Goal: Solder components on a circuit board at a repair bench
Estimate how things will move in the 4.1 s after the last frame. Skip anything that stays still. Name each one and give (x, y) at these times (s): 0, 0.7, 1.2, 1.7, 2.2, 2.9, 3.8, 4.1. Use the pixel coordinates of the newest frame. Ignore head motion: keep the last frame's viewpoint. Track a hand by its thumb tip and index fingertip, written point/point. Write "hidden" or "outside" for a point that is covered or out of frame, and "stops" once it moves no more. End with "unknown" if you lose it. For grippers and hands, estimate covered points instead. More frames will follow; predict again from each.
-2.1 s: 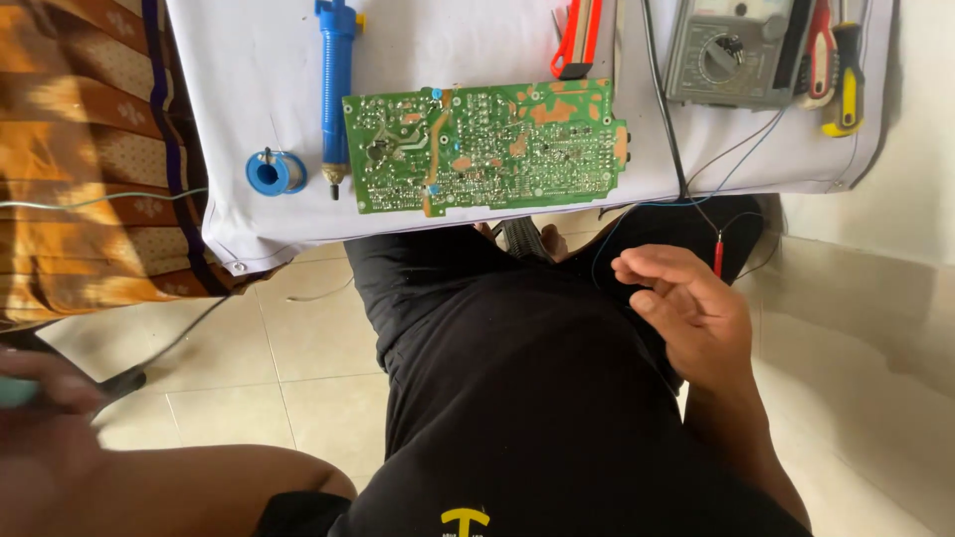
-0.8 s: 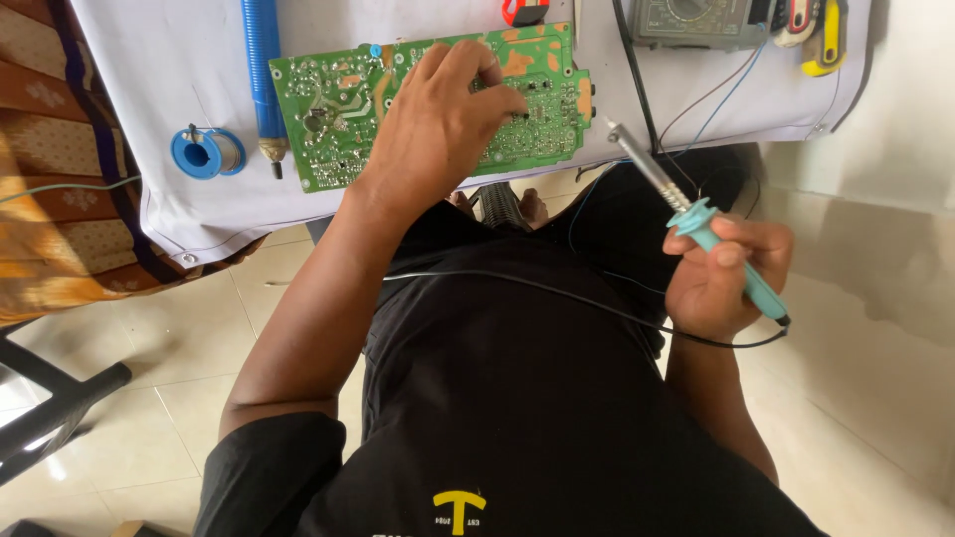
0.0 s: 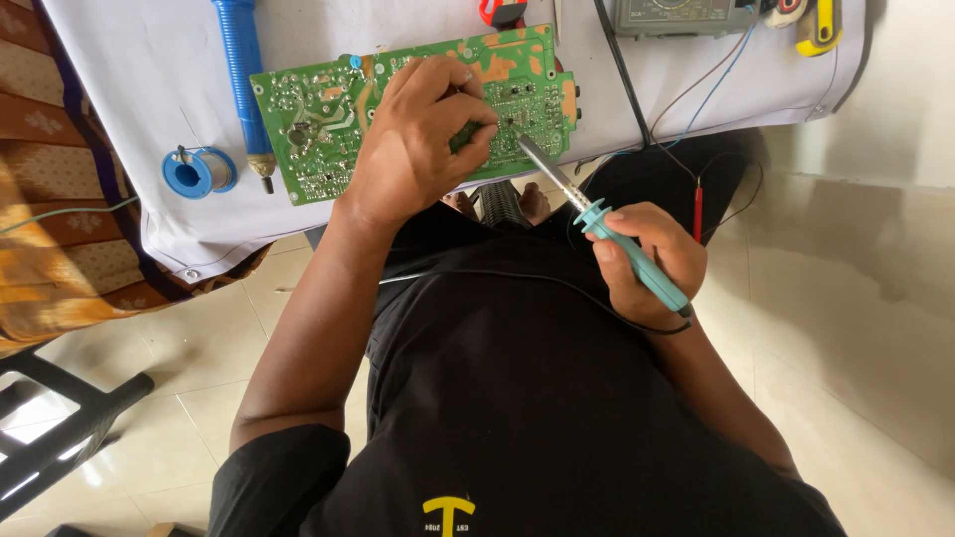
teal soldering iron: (595, 219) (597, 220) (584, 213) (581, 213) (580, 211) (577, 210) (580, 216) (611, 231)
left hand: (491, 125)/(493, 120) (481, 119)/(483, 126) (482, 118)/(485, 123) (482, 118)/(485, 122) (476, 120)/(480, 125) (474, 119)/(478, 126) (476, 115)/(478, 111) (474, 106)/(475, 99)
right hand: (606, 240)/(612, 224) (611, 236)/(624, 222) (594, 233)/(608, 216) (590, 232)/(603, 217) (590, 230)/(604, 215) (586, 230)/(599, 214) (588, 234)/(600, 219) (627, 257)/(641, 237)

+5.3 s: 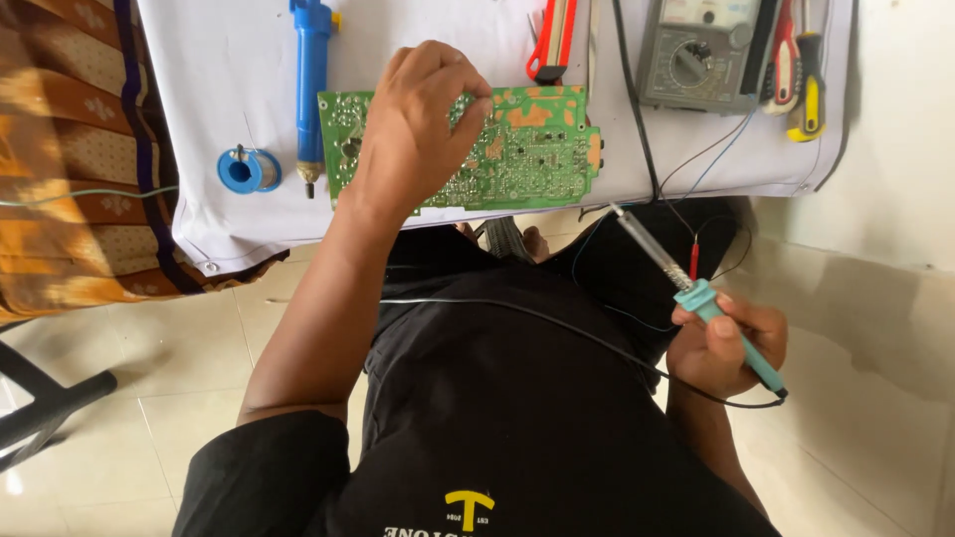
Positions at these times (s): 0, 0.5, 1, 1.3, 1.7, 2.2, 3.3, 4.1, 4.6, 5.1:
teal soldering iron: (698, 300) (666, 266) (605, 229) (595, 230) (590, 229) (589, 230) (590, 229) (598, 236) (675, 260) (659, 311)
left hand: (484, 99)/(481, 95) (512, 142)/(514, 142) (517, 143)/(517, 146) (521, 141)/(518, 146) (520, 142)/(520, 146) (520, 142)/(519, 146) (520, 142)/(514, 145) (518, 141)/(516, 139) unknown
right hand: (718, 318)/(720, 301) (685, 284)/(689, 268) (612, 254)/(617, 239) (600, 252)/(604, 238) (595, 250)/(601, 236) (595, 252)/(604, 238) (595, 250)/(603, 237) (604, 257)/(609, 242) (675, 286)/(689, 272) (676, 331)/(676, 315)

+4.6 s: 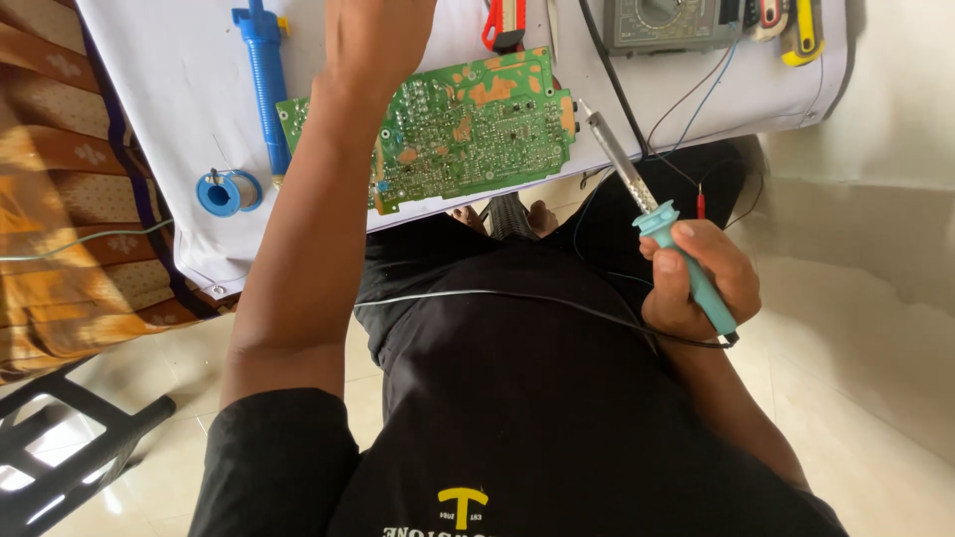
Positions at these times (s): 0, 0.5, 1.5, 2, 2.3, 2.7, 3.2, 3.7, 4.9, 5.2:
teal soldering iron: (657, 222) (648, 278) (645, 238) (643, 233) (639, 232) (643, 233) (728, 258) (689, 272) (660, 240) (618, 189)
green circuit board: (427, 133) (427, 133) (420, 136) (421, 135) (423, 134) (424, 134) (412, 92) (412, 126) (476, 153) (478, 149)
right hand: (659, 250)/(673, 233) (668, 297)/(667, 280) (662, 255)/(669, 241) (660, 249)/(668, 235) (656, 249)/(662, 235) (659, 251)/(665, 238) (748, 292)/(753, 266) (700, 293)/(704, 272) (689, 263)/(691, 240) (651, 211)/(647, 196)

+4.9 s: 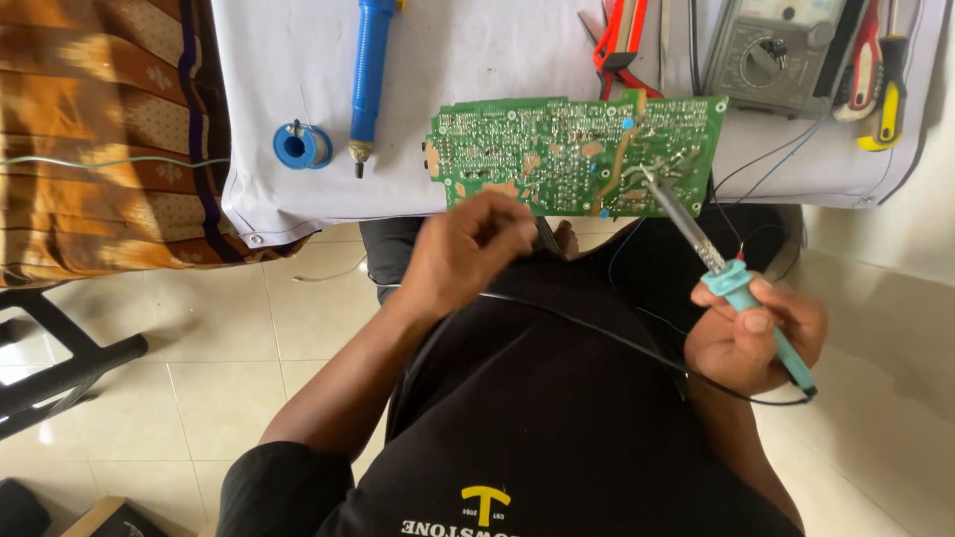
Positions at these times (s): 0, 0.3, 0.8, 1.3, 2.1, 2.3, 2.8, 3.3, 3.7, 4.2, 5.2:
teal soldering iron: (728, 280) (702, 222) (699, 177) (605, 213) (564, 207) stops
green circuit board: (575, 157) (572, 153) (571, 124) (578, 118) stops
left hand: (525, 221)/(528, 222) (480, 160)/(476, 138) (485, 141)/(483, 136) (481, 136)/(481, 141) (480, 140)/(482, 135) stops
right hand: (755, 308)/(759, 286) (733, 250)/(730, 234) (724, 204)/(728, 184) (621, 235)/(622, 220) (575, 227)/(580, 210) stops

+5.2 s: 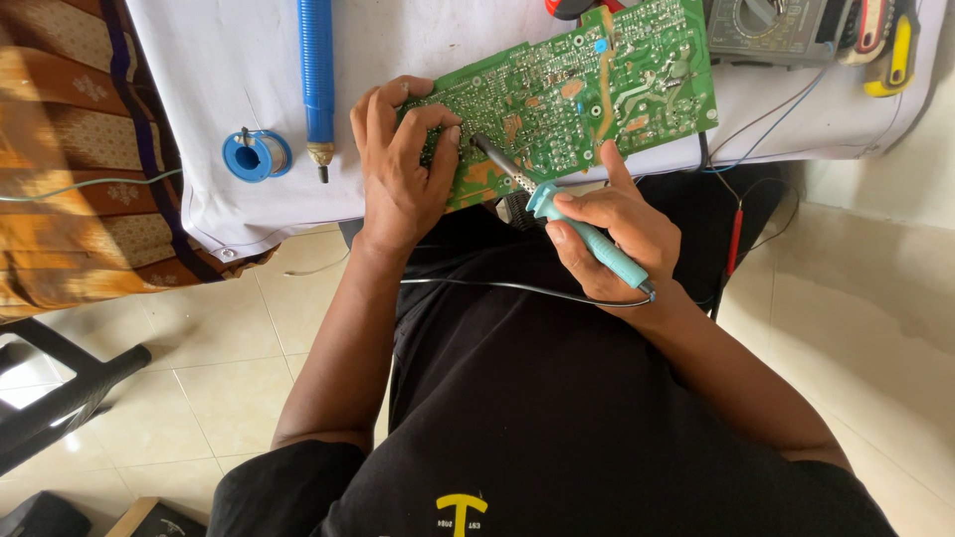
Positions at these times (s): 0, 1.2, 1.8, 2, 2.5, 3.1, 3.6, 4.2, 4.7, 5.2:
teal soldering iron: (545, 201) (667, 290) (717, 291) (712, 311) (681, 285) (672, 256) (707, 233) (738, 140) (769, 143) (745, 178)
green circuit board: (561, 101) (563, 102) (561, 102) (561, 102) (555, 104) (534, 113) (537, 115) (544, 107) (544, 146) (467, 74)
left hand: (447, 127)/(452, 121) (419, 124)/(426, 116) outside outside (410, 97)/(406, 71) (394, 127)/(388, 102) (398, 124)/(391, 97) (401, 162)/(383, 125) (403, 208)/(408, 172) (405, 249)/(374, 222)
right hand: (559, 220)/(562, 205) (698, 330)/(699, 300) (752, 322)/(749, 299) (743, 343)/(744, 322) (714, 319)/(712, 295) (711, 282)/(712, 261) (742, 258)/(743, 235) (784, 166)/(776, 141) (822, 177)/(804, 152) (811, 226)/(802, 178)

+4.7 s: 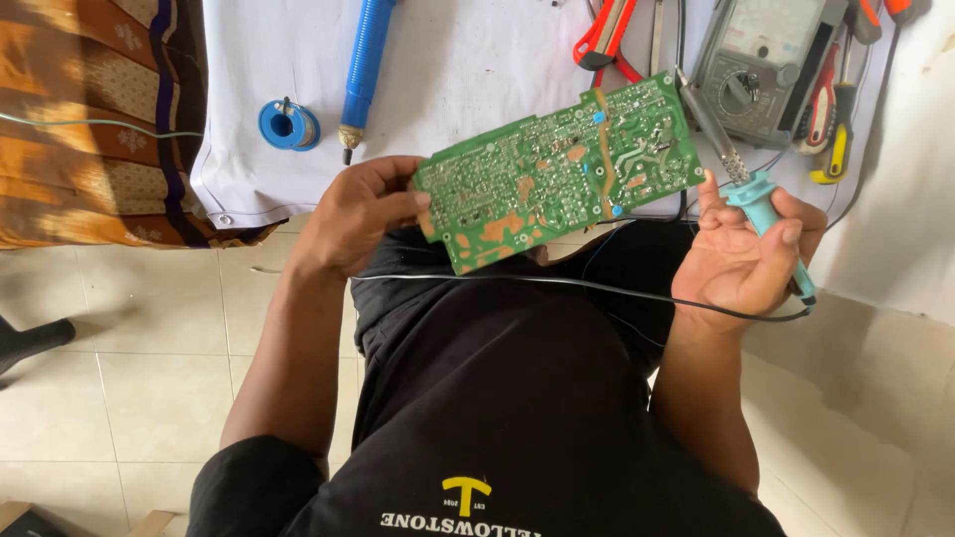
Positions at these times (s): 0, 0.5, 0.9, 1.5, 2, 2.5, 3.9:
teal soldering iron: (749, 192) (730, 216) (724, 325) (662, 267) (663, 266) (646, 256) (639, 255)
green circuit board: (558, 172) (504, 97) (500, 98) (518, 114) (536, 108) (530, 102) (530, 100)
left hand: (427, 199)/(435, 170) (421, 236)/(399, 205) (497, 217)/(458, 203) (496, 195)/(481, 173) (562, 160)/(561, 161) (584, 152)/(584, 158) (585, 151)/(581, 158)
right hand: (789, 224)/(776, 204) (779, 259)/(773, 222) (738, 348)/(744, 326) (681, 282)/(685, 269) (676, 277)/(684, 272) (652, 271)/(660, 264) (644, 269)/(653, 264)

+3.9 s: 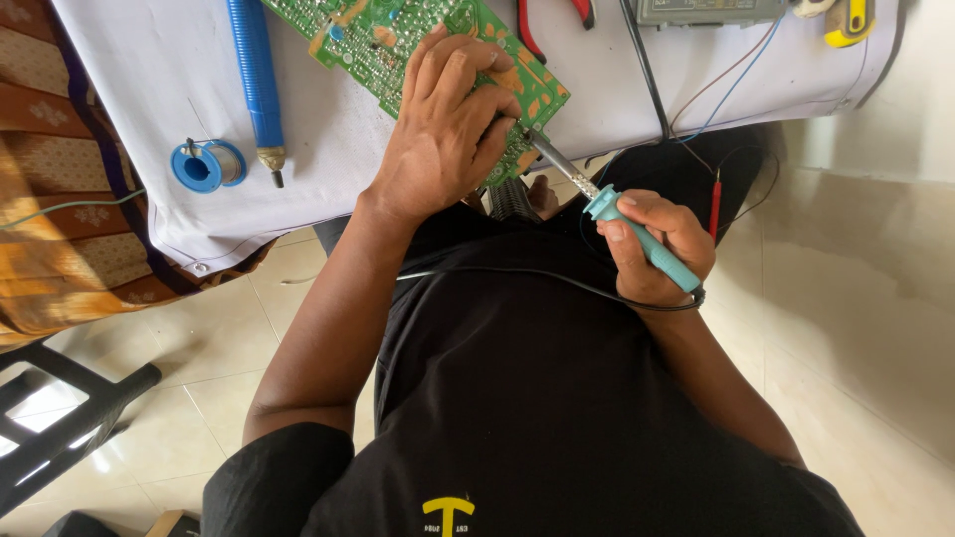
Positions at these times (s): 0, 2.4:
teal soldering iron: (604, 206) (661, 267)
right hand: (613, 222)/(623, 212) (701, 294)/(707, 282)

